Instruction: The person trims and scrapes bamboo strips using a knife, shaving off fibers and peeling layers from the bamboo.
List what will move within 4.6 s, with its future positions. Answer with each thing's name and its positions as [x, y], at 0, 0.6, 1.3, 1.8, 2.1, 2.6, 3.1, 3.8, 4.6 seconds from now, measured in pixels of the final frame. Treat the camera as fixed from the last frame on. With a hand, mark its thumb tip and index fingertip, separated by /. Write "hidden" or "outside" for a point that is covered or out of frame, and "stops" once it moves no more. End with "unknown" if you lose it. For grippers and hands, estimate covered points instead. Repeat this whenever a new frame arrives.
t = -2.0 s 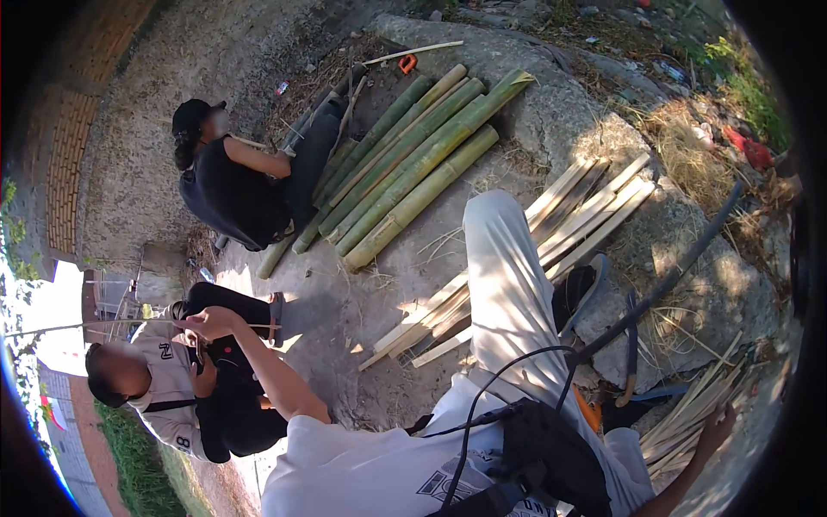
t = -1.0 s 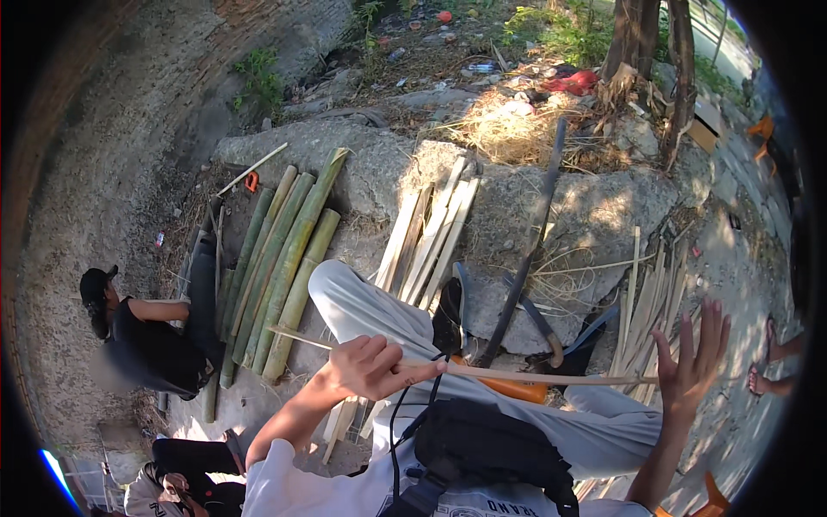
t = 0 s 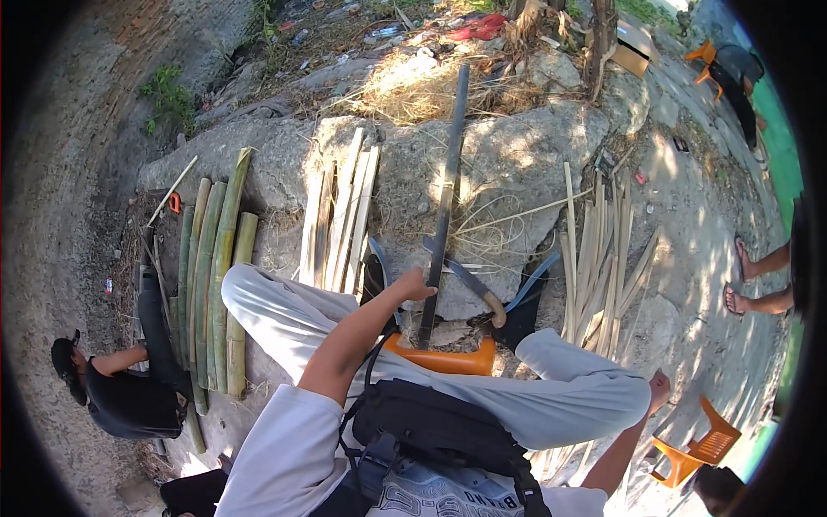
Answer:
wide bamboo strip with dark outer skin: [446, 207] [432, 190] [378, 169] [252, 143] [285, 144] [267, 215] [198, 282] [192, 231] [226, 210]
long knife with wooden handle: [473, 282] [473, 282] [467, 280] [487, 202] [478, 214] [516, 238] [550, 231] [524, 236] [520, 251]
left hand: [435, 289]/[417, 268] [417, 275]/[408, 270] [383, 179]/[387, 173] [234, 218]/[241, 221] [219, 220]/[216, 209] [165, 270]/[168, 250] [78, 318]/[68, 310] [93, 204]/[91, 199] [114, 183]/[117, 160]
right hand: [659, 364]/[658, 371] [534, 285]/[544, 276] [483, 308]/[488, 287] [467, 262]/[461, 252] [506, 267]/[511, 264] [525, 276]/[543, 271] [538, 255]/[538, 269] [513, 256]/[516, 270] [511, 262]/[512, 266]

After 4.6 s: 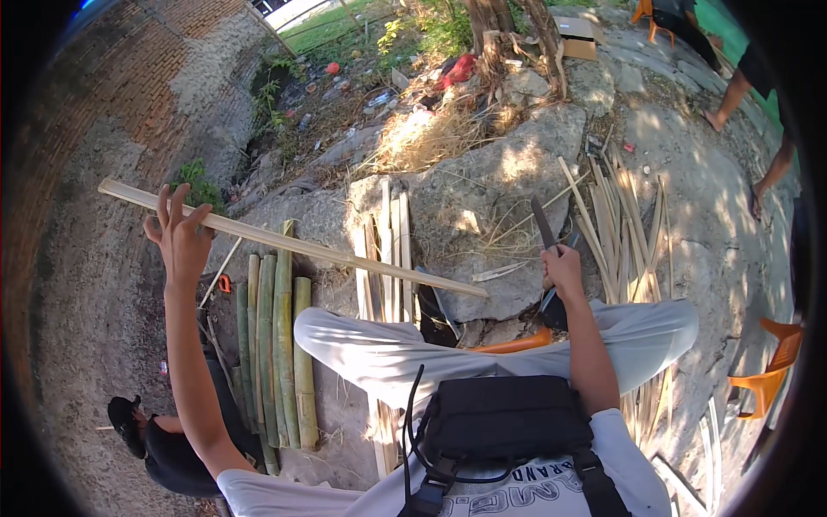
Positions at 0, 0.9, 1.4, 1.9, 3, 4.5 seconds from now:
wide bamboo strip with dark outer skin: [300, 246] [296, 239] [284, 238] [277, 239] [275, 248] [199, 225]
long knife with wooden handle: [548, 238] [545, 237] [538, 235] [533, 234] [530, 238] [302, 206]
left hand: [199, 224]/[203, 205] [216, 211]/[174, 200] [191, 210]/[169, 207] [163, 216]/[169, 212] [155, 220]/[164, 217] [94, 247]/[101, 242]
right hand: [543, 248]/[545, 252] [542, 252]/[542, 250] [539, 252]/[540, 251] [534, 252]/[541, 248] [532, 257]/[540, 253] [314, 266]/[328, 222]

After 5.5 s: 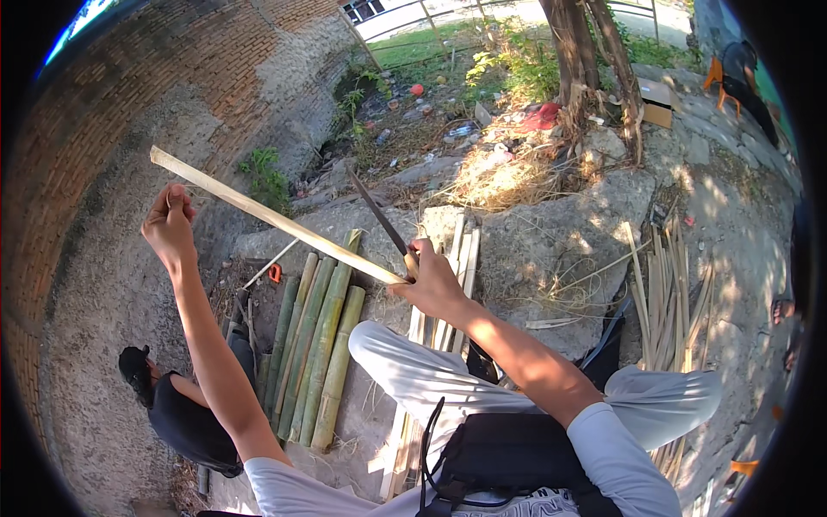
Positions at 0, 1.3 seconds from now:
left hand: [175, 181]/[182, 181] [347, 247]/[339, 222]

